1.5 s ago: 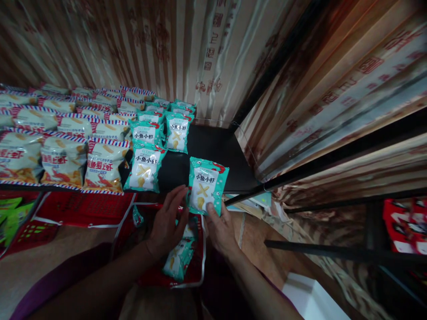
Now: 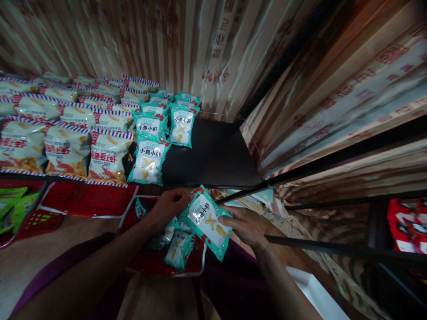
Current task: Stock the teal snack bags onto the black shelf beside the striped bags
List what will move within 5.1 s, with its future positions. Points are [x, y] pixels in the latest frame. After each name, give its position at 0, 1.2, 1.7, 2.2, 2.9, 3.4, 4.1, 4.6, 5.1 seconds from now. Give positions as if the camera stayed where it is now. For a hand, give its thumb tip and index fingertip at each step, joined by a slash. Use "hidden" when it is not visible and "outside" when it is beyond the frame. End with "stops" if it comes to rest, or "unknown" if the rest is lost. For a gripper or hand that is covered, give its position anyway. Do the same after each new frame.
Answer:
teal snack bag: [206, 221] [210, 191] [205, 184] [205, 182] [201, 178] [203, 171] [200, 151] [195, 142] [186, 137]
left hand: [194, 194]/[185, 205] [203, 204]/[201, 202] [197, 193]/[196, 191] [196, 191]/[193, 190] [196, 196]/[194, 193] [194, 192]/[193, 185] [182, 178]/[175, 164] [189, 179]/[190, 161] [189, 173]/[187, 156]
right hand: [219, 220]/[214, 218] [224, 196]/[218, 192] [213, 203]/[209, 194] [213, 200]/[208, 195] [211, 193]/[203, 196] [213, 191]/[208, 193] [202, 161]/[203, 159] [197, 150]/[198, 150] [189, 146]/[189, 146]

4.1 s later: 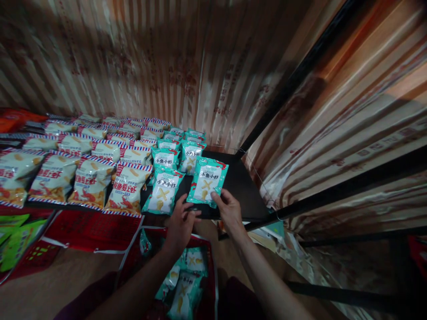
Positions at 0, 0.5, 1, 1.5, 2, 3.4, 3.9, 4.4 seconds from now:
teal snack bag: [207, 182] [203, 173] [194, 168] [193, 165] stops
teal snack bag: hidden hidden hidden hidden hidden hidden [172, 255] [177, 272]
left hand: [193, 209]/[186, 194] [200, 210]/[200, 192] [199, 204]/[196, 187] [197, 205]/[195, 189] [197, 205]/[195, 191] unknown
right hand: [212, 193]/[211, 191] [207, 182]/[206, 181] [198, 177]/[197, 177] [198, 174]/[197, 174] [197, 172]/[198, 172] unknown

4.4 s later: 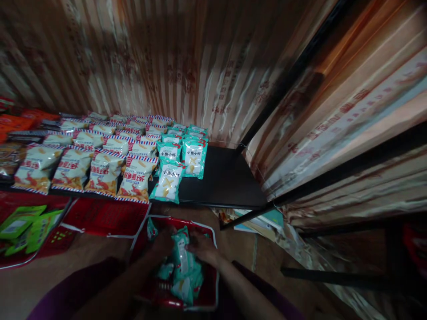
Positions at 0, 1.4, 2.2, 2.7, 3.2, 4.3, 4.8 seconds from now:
teal snack bag: [182, 252] [215, 228] [209, 212] [210, 214] [212, 214] [212, 210] [210, 207]
left hand: [180, 230]/[180, 225] [208, 209]/[206, 212] [209, 217]/[207, 209] [208, 219]/[204, 208] [211, 220]/[207, 209] [208, 217]/[205, 208] [205, 214]/[203, 205]
right hand: [186, 248]/[186, 240] [222, 227]/[214, 211] [213, 221]/[212, 206] [216, 219]/[212, 207] [218, 215]/[212, 210] [215, 220]/[214, 205] [217, 219]/[216, 201]

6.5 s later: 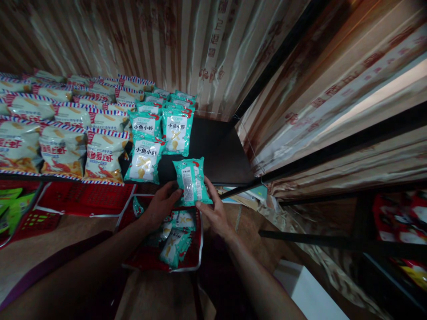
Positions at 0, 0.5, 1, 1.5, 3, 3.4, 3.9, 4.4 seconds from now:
teal snack bag: [191, 181] [191, 178] [192, 188] [196, 192] [194, 200] [196, 207] [195, 211] [195, 214]
left hand: [183, 189]/[184, 184] [183, 188]/[184, 182] [180, 183]/[181, 181] [180, 183]/[182, 184] [182, 186]/[184, 191] [186, 194]/[190, 192] [180, 188]/[181, 188] [182, 192]/[180, 198]
right hand: [198, 202]/[204, 178] [199, 198]/[208, 178] [205, 202]/[204, 185] [207, 213]/[205, 220] [200, 224]/[201, 194] [209, 228]/[201, 192] [197, 216]/[195, 199] [200, 220]/[194, 205]

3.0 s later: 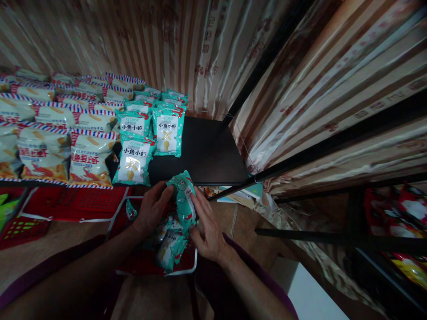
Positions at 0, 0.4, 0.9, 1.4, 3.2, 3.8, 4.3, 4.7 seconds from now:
teal snack bag: [185, 201] [187, 208] [186, 212] [187, 215] [193, 214] [192, 216] [188, 221] [178, 215]
left hand: [173, 187]/[175, 192] [177, 195]/[182, 193] [170, 189]/[173, 189] [172, 193]/[171, 199] [180, 214]/[184, 213] [180, 219]/[179, 223] [184, 225]/[184, 222] [175, 217]/[177, 218]
right hand: [192, 226]/[192, 195] [199, 230]/[193, 193] [188, 217]/[187, 200] [191, 222]/[186, 206] [206, 195]/[202, 196] [204, 193]/[203, 197] [199, 196]/[197, 202] [194, 199]/[189, 209]

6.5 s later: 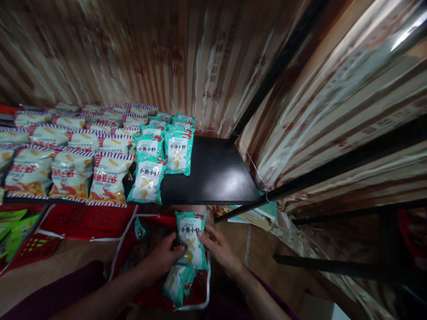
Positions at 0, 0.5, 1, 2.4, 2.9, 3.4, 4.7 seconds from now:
teal snack bag: [191, 238] [211, 210] [202, 181] [181, 165] [180, 165] [179, 164] [173, 164]
left hand: [188, 247]/[188, 240] [198, 220]/[199, 207] [187, 201]/[187, 182] [156, 194]/[159, 179] [157, 190]/[155, 173] [158, 185]/[162, 169] [158, 190]/[158, 174]
right hand: [200, 232]/[193, 227] [210, 229]/[206, 212] [200, 195]/[203, 183] [179, 175]/[189, 164] [180, 176]/[193, 161] [180, 176]/[189, 162] [172, 177]/[175, 157]

